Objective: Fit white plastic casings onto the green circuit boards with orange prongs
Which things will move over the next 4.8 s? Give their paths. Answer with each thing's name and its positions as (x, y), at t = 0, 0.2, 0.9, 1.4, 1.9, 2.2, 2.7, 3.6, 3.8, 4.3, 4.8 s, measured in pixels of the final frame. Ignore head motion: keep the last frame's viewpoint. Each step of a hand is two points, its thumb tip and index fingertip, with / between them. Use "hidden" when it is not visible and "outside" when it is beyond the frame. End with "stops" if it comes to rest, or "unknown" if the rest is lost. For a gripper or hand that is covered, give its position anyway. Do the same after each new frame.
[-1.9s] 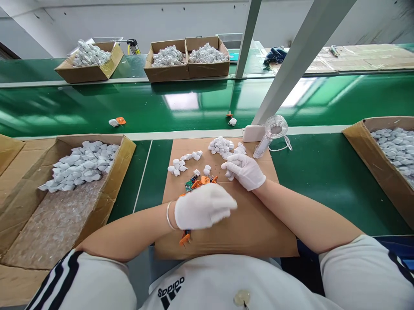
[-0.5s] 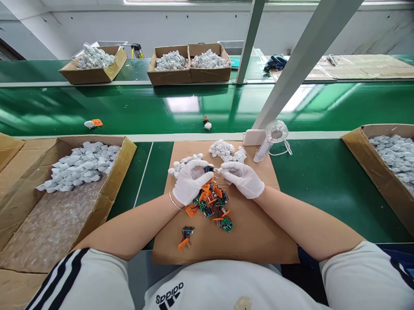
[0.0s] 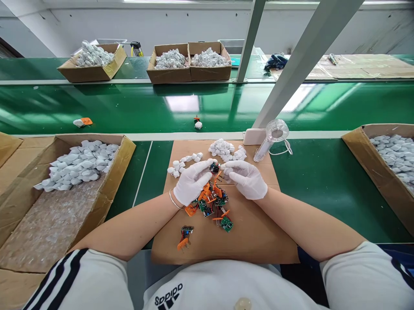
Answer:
green circuit board with orange plug: (215, 170) (217, 175) (212, 182) (211, 177) (211, 182) (212, 184) (216, 192) (214, 194) (214, 195) (213, 198) (213, 194)
left hand: (213, 175)/(215, 162) (215, 180)/(218, 164) (218, 189)/(214, 177) (216, 181)/(211, 169) (216, 187)/(217, 176) (218, 190)/(221, 180) (220, 197)/(221, 193) (229, 198)/(228, 187) (229, 199)/(227, 187) (227, 199)/(227, 192) (226, 200)/(224, 188)
right hand: (229, 175)/(227, 166) (229, 179)/(229, 171) (229, 184)/(228, 176) (225, 192)/(223, 185) (227, 184)/(226, 177) (226, 188)/(225, 179) (226, 196)/(219, 179) (222, 197)/(222, 185) (221, 197)/(221, 187) (225, 203)/(222, 189) (222, 198)/(218, 188)

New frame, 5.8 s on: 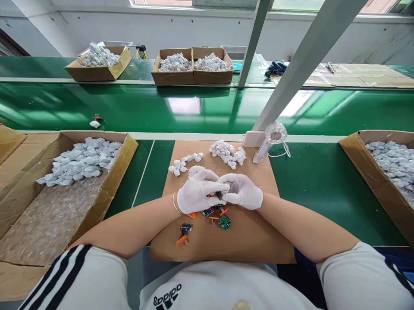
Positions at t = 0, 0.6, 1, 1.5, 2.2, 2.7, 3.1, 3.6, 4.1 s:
left hand: (225, 199)/(226, 188) (224, 200)/(225, 193) (224, 196)/(224, 194) (225, 195)/(222, 193) (221, 207)/(231, 189) (228, 210)/(230, 194) (225, 207)/(232, 193) (224, 201)/(229, 188) (227, 199)/(227, 193)
right hand: (222, 199)/(218, 187) (219, 206)/(217, 196) (213, 210)/(218, 202) (215, 209)/(212, 199) (230, 205)/(223, 192) (229, 211)/(222, 198) (225, 207)/(222, 195) (225, 202)/(219, 195) (221, 201)/(222, 199)

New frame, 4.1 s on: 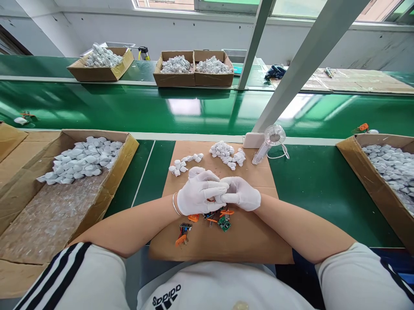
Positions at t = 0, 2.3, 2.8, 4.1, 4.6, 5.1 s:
green circuit board with orange plug: (213, 199) (228, 201) (216, 194) (207, 200) (205, 194) (204, 188)
left hand: (226, 199)/(227, 192) (223, 202)/(221, 201) (222, 200)/(220, 199) (226, 207)/(226, 195) (224, 200)/(223, 184) (221, 192)/(221, 191)
right hand: (220, 200)/(222, 199) (215, 205)/(212, 200) (223, 210)/(212, 203) (219, 200)/(222, 197) (219, 194)/(213, 189) (216, 200)/(211, 187)

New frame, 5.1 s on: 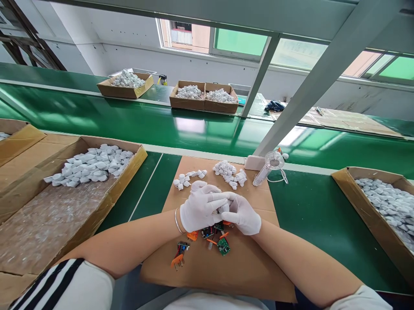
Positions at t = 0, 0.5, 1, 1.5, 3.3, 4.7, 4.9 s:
green circuit board with orange plug: (209, 202) (209, 197) (201, 134) (131, 134) stops
white plastic casing: (224, 208) (216, 193) hidden hidden (125, 133) stops
left hand: (225, 209)/(225, 208) (217, 194)/(219, 188) (199, 136)/(195, 133) (197, 147)/(193, 137) (207, 191)/(213, 184) (215, 196)/(215, 191) (212, 194)/(216, 188)
right hand: (220, 216)/(216, 203) (231, 191)/(230, 182) (236, 187)/(231, 187) (231, 189)/(230, 192) unknown

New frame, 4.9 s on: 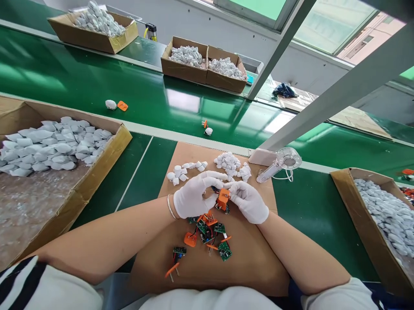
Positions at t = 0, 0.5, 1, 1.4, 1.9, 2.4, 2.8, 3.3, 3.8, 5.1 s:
green circuit board with orange plug: (219, 192) (211, 178) (217, 185) (221, 192) (221, 191) (218, 200) (214, 202) (214, 204) (221, 201) (220, 203)
white plastic casing: hidden hidden hidden hidden hidden (228, 202) (227, 203) (224, 207) (215, 198) (217, 201)
left hand: (216, 195)/(223, 190) (218, 189)/(215, 178) (219, 188)/(223, 176) (221, 195)/(224, 184) (221, 195)/(226, 184) (223, 209)/(227, 196) (226, 212)/(230, 199) (229, 208)/(229, 205) (225, 204)/(228, 196) (226, 203)/(230, 200)
right hand: (230, 195)/(233, 195) (231, 177)/(233, 175) (229, 185)/(230, 178) (229, 186)/(227, 181) (229, 199)/(230, 188) (228, 207)/(224, 190) (227, 211)/(224, 189) (226, 218)/(224, 192) (230, 205)/(216, 184) (230, 208)/(217, 184)

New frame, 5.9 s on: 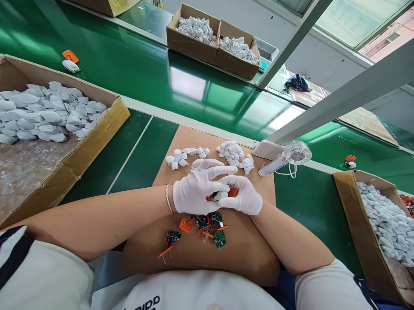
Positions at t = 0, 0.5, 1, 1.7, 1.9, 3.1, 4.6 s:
green circuit board with orange plug: (220, 195) (229, 195) (218, 196) (211, 193) (211, 191) (226, 195) (225, 200)
right hand: (217, 205)/(219, 198) (214, 213)/(213, 198) (228, 195)/(215, 181) (224, 195)/(220, 196) (227, 192)/(225, 197) (228, 196)/(226, 182) (228, 197)/(221, 188)

